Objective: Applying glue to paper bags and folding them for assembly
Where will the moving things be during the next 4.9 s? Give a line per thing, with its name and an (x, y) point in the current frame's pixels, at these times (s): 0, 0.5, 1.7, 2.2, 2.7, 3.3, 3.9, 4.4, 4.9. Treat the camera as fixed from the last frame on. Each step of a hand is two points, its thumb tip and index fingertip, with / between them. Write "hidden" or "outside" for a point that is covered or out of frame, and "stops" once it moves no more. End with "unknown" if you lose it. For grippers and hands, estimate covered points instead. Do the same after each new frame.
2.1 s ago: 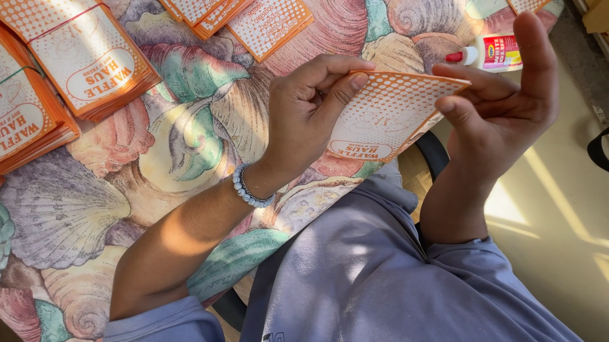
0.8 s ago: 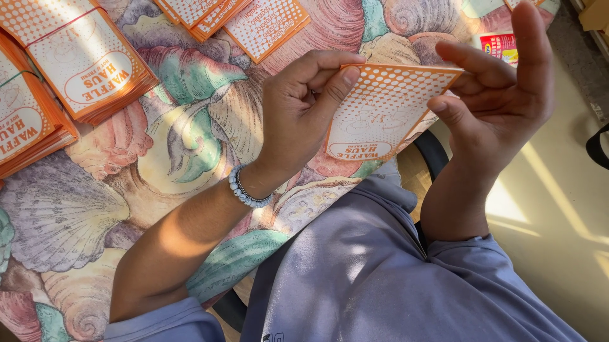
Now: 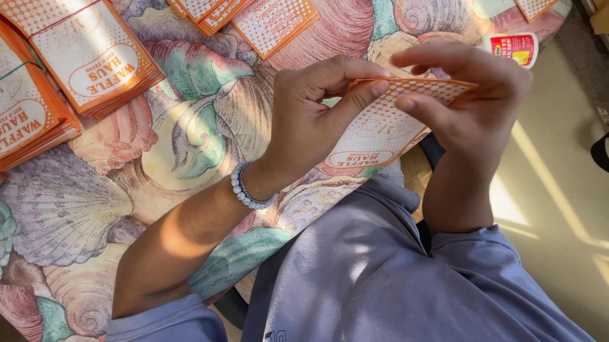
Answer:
orange and white Waffle Haus paper bag: (388, 122) (369, 91) (325, 98) (329, 98) (337, 93) (319, 96) (322, 93) (323, 100) (337, 93)
left hand: (385, 86)/(384, 76) (355, 58)/(357, 49) (290, 90)/(289, 85) (291, 91)/(291, 86) (282, 125)/(311, 94) (292, 163)/(310, 132) (285, 162)/(305, 135) (283, 163)/(304, 135) (314, 178)/(330, 140)
right hand: (401, 91)/(422, 57) (409, 95)/(424, 42) (389, 83)/(434, 33) (392, 78)/(439, 31) (365, 57)/(368, 31) (339, 96)/(322, 87) (371, 66)/(364, 64) (391, 68)/(365, 53) (415, 104)/(435, 73)

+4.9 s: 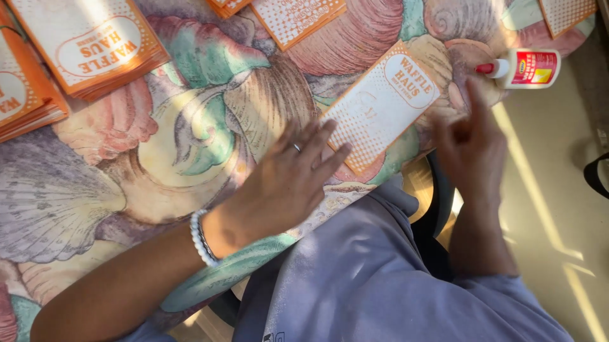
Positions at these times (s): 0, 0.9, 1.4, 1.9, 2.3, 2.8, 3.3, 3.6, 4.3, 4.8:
orange and white Waffle Haus paper bag: (379, 106) hidden hidden (593, 15) stops
orange and white Waffle Haus paper bag: (298, 16) (298, 16) (298, 16) (289, 7) (287, 4) (335, 66) (344, 70) (349, 74) (359, 91) (367, 73)
left hand: (329, 186)/(349, 147) (317, 158)/(332, 136) (315, 154)/(332, 131) unknown

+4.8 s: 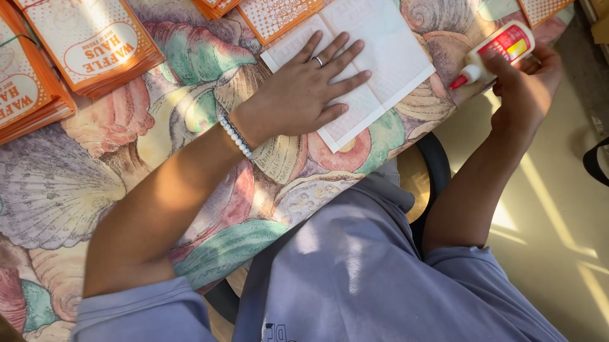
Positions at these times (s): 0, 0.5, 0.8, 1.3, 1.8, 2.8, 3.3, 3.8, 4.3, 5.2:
orange and white Waffle Haus paper bag: (349, 65) (347, 67) (347, 67) (347, 67) (347, 67) (347, 67) (347, 67) (347, 67) (347, 67) (349, 85)
white glue bottle with red cap: (500, 51) (490, 97) (397, 116) (403, 129) (426, 107) (393, 133) (389, 137) (405, 125) (448, 92) (506, 96)
left hand: (350, 108)/(372, 73) (320, 139)/(357, 103) (324, 138)/(358, 103) (329, 142)/(360, 100) (327, 141)/(360, 100) (329, 141)/(359, 100) (331, 142)/(360, 88) (330, 139)/(358, 86) (327, 139)/(358, 85) (343, 70)/(325, 19)
right hand: (491, 57)/(531, 50) (468, 111)/(486, 86) (368, 126)/(390, 102) (369, 123)/(387, 114) (393, 98)/(414, 95) (365, 125)/(381, 117) (362, 128)/(380, 119) (381, 115)/(401, 107) (423, 85)/(461, 86) (494, 83)/(506, 93)

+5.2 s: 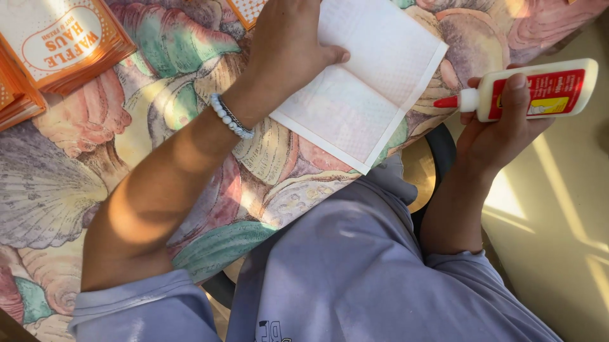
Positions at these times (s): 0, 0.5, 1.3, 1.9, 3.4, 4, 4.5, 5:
orange and white Waffle Haus paper bag: (350, 74) (348, 37) (326, 43) stops
white glue bottle with red cap: (531, 92) (416, 118) (399, 119) (390, 130) (489, 51) (478, 54) (489, 45) (525, 8)
left hand: (345, 56)/outside (297, 18)/outside (343, 119)/(356, 84) (339, 127)/(358, 82) stops
right hand: (518, 77)/(532, 86) (388, 113)/(449, 69) (381, 110)/(445, 67) (375, 113)/(397, 102) (479, 32)/(516, 34) (466, 33)/(491, 34) (477, 24)/(498, 28) outside

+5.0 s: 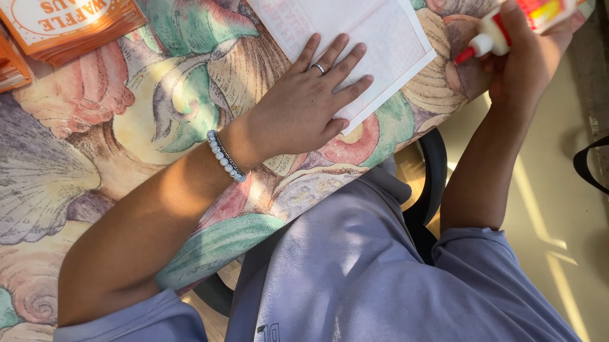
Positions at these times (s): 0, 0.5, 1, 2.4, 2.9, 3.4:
orange and white Waffle Haus paper bag: (344, 34) (368, 63) (389, 83) (392, 78) (385, 98) (385, 103)
left hand: (346, 123)/(371, 79) (340, 122)/(381, 110) (341, 120)/(376, 112) (357, 60)/(343, 85) (378, 55)/(374, 64) (380, 58)/(382, 47)
right hand: (512, 8)/(544, 1) (399, 41)/outside (436, 18)/outside (492, 107)/outside (403, 79)/outside (424, 59)/outside

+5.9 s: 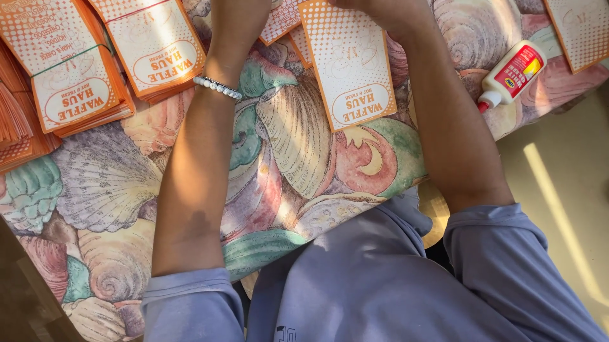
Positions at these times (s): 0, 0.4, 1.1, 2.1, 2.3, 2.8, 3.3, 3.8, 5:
orange and white Waffle Haus paper bag: hidden (353, 85) (344, 115) (350, 115) (351, 116) (368, 121) (371, 132) (380, 130) hidden

